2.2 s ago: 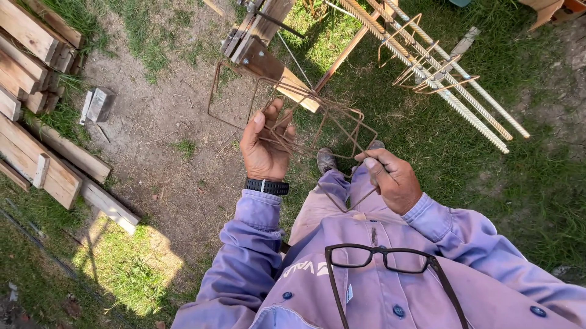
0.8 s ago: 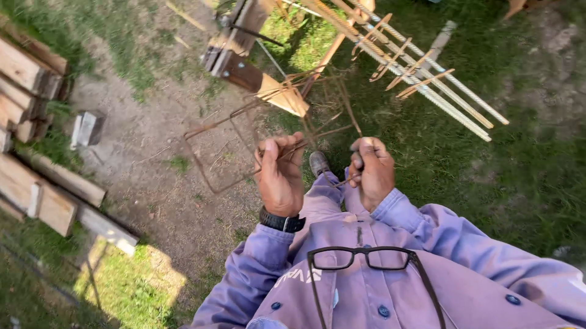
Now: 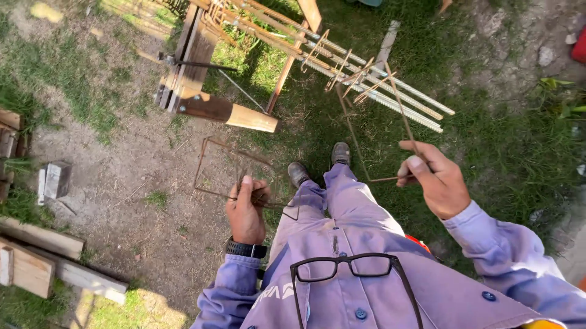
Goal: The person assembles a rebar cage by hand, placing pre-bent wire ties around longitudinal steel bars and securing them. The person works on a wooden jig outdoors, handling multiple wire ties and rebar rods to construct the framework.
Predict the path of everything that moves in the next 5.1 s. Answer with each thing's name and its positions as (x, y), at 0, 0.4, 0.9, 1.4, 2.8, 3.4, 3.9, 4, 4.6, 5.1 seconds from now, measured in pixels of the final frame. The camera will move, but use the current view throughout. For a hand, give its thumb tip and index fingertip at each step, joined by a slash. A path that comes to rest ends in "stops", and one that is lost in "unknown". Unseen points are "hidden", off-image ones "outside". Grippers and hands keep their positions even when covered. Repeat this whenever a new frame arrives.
bunch of rusty rectangular wire ties: (244, 177) (250, 173) (247, 175) (246, 183) (229, 172) (185, 157) (165, 160) (164, 163) (149, 175) (150, 186)
rusty rectangular wire tie: (377, 126) (515, 94) (510, 139) (408, 103) (377, 91) (373, 77) (332, 63) (328, 62) (297, 44) hidden
cluster of rusty wire stirrups: (346, 71) (346, 71) (346, 71) (346, 71) (346, 71) (340, 72) (319, 59) (318, 59) (292, 47) (278, 38)
left hand: (248, 178)/(257, 186) (248, 175)/(257, 182) (246, 177)/(254, 183) (247, 183)/(255, 189) (229, 175)/(238, 182) (186, 159)/(194, 165) (166, 163)/(176, 170) (164, 166)/(174, 172) (150, 176)/(161, 181) (148, 185)/(155, 192)
right hand: (412, 156)/(404, 145) (548, 132)/(534, 132) (514, 153)/(514, 151) (410, 124)/(411, 126) (392, 87)/(392, 84) (381, 83)/(387, 76) (337, 64)/(352, 61) (331, 60)/(344, 57) (292, 40)/(310, 35) (279, 34)/(293, 30)

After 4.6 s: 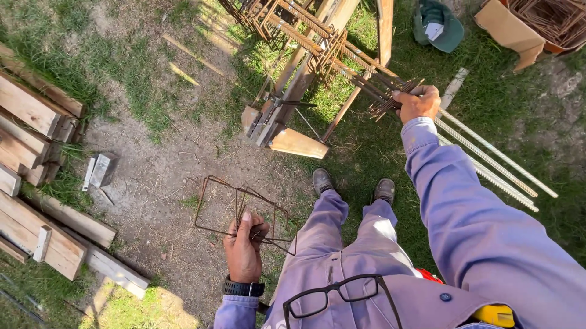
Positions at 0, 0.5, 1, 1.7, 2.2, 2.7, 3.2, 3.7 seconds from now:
bunch of rusty rectangular wire ties: (245, 214) (238, 220) (245, 193) (354, 169) (404, 180) (406, 175) (370, 203) (338, 224)
rusty rectangular wire tie: hidden hidden hidden (403, 191) (460, 203) (456, 217) (393, 235) (413, 219)
cluster of rusty wire stirrups: (389, 99) (373, 86) (381, 85) (383, 91) stops
left hand: (246, 215)/(255, 221) (237, 220)/(242, 227) (248, 195)/(257, 201) (352, 171)/(359, 175) (366, 169)/(404, 177) (384, 167)/(407, 185) (358, 204)/(366, 213) (326, 234)/(325, 239)
right hand: (394, 94)/(415, 93) (379, 84)/(396, 84) (392, 97)/(396, 97) (438, 183)/(426, 192) (497, 199)/(479, 210) (486, 208)/(471, 218) (414, 232)/(410, 241) (406, 224)/(405, 229)

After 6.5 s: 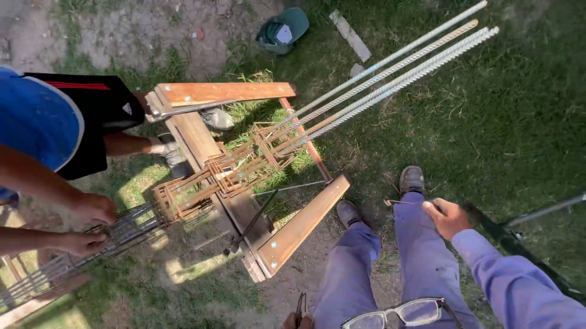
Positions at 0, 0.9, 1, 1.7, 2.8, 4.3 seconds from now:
bunch of rusty rectangular wire ties: (300, 309) outside (299, 327) (313, 305) (268, 306) (251, 243)
rusty rectangular wire tie: (407, 203) (471, 149) (464, 120) (391, 38) (271, 136) (278, 130)
left hand: (307, 317)/(300, 328) outside outside (325, 317)/(338, 328) (254, 311)/(262, 292) (247, 247)/(239, 221)
right hand: (425, 205)/(432, 219) (500, 120)/(505, 124) (510, 109)/(512, 121) (429, 37)/(432, 28) (287, 152)/(291, 143) (351, 166)/(349, 175)

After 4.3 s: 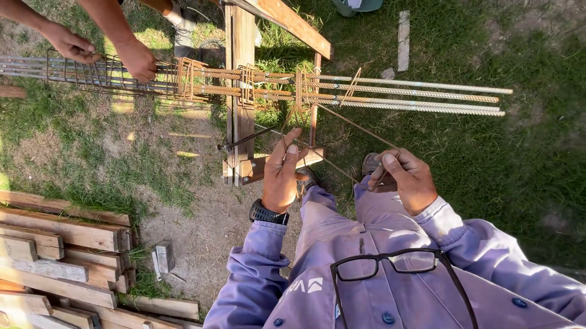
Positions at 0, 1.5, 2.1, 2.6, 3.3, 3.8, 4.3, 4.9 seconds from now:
bunch of rusty rectangular wire ties: (295, 146) (322, 168) (323, 197) (343, 185) (339, 182) (323, 174) hidden hidden
rusty rectangular wire tie: (343, 144) (356, 146) (424, 161) (533, 138) (460, 97) (379, 95) stops
rusty rectangular wire tie: hidden hidden hidden hidden hidden hidden (344, 158) (399, 177)
left hand: (293, 146)/(298, 128) (346, 172)/(354, 175) (358, 201)/(349, 207) (341, 193)/(340, 199) (332, 191)/(334, 191) (297, 177)/(305, 174) (291, 168)/(300, 164) (350, 171)/(356, 172)
right hand: (387, 155)/(379, 159) (403, 117)/(391, 117) (467, 143)/(454, 139) (546, 148)/(548, 156) (465, 111)/(463, 114) (390, 107)/(391, 105) (381, 110)/(383, 114) (454, 177)/(451, 183)

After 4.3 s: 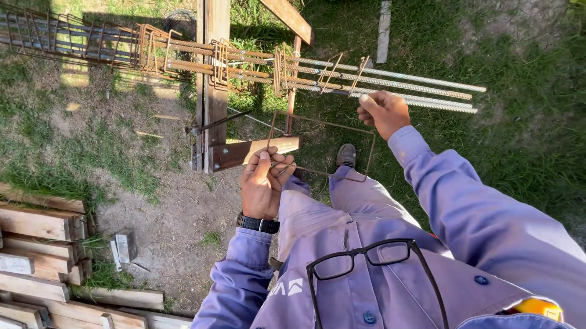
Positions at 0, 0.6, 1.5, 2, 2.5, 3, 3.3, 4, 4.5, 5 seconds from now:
rusty rectangular wire tie: (320, 146) (374, 168) (483, 155) (449, 92) (390, 90) (398, 87) stops
left hand: (265, 153)/(276, 150) (326, 159)/(333, 161) (356, 159)/(352, 165) (315, 172)/(316, 177) (302, 181)/(304, 185) (292, 184)/(294, 186) (266, 186)/(270, 187) (147, 123)/(161, 125) (156, 99)/(162, 98) (210, 59)/(210, 55)
right hand: (361, 98)/(363, 103) (426, 170)/(423, 175) (497, 168)/(492, 179) (452, 107)/(452, 113) (393, 102)/(395, 106) (405, 102)/(407, 103) (355, 113)/(356, 112) (271, 98)/(278, 85) (288, 71)/(297, 66) (282, 71)/(291, 70)

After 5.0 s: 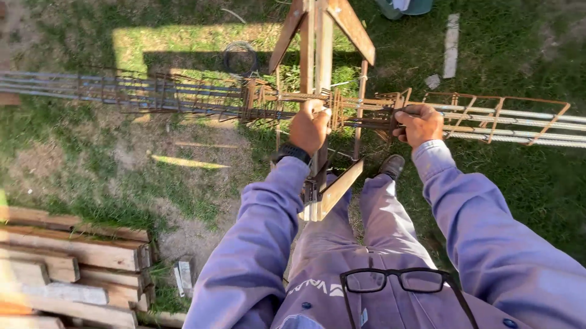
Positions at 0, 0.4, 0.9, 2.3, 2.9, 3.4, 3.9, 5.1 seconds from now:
cluster of rusty wire stirrups: (392, 113) (393, 112) (394, 115) (368, 110) (346, 103) (356, 111) (365, 105) (357, 106)
cluster of rusty wire stirrups: (259, 101) (258, 101) (242, 98) (212, 95) stops
bundle of long ribbed rebar rods: (270, 103) (270, 103) (270, 103) (270, 103) (270, 103) (288, 108) (284, 110) (274, 106)
left hand: (330, 111)/(323, 104) (286, 110)/(285, 104) (263, 111)/(254, 110) (330, 111)/(328, 107) (346, 112)/(339, 110) (363, 110)/(351, 114) (359, 104)/(352, 107) (355, 111)/(338, 116)
right hand: (397, 114)/(403, 111) (398, 112)/(404, 110) (403, 114)/(409, 112) (368, 111)/(379, 106) (371, 125)/(379, 124) (519, 138)/(488, 136) (471, 131)/(479, 133) (535, 116)/(517, 108)

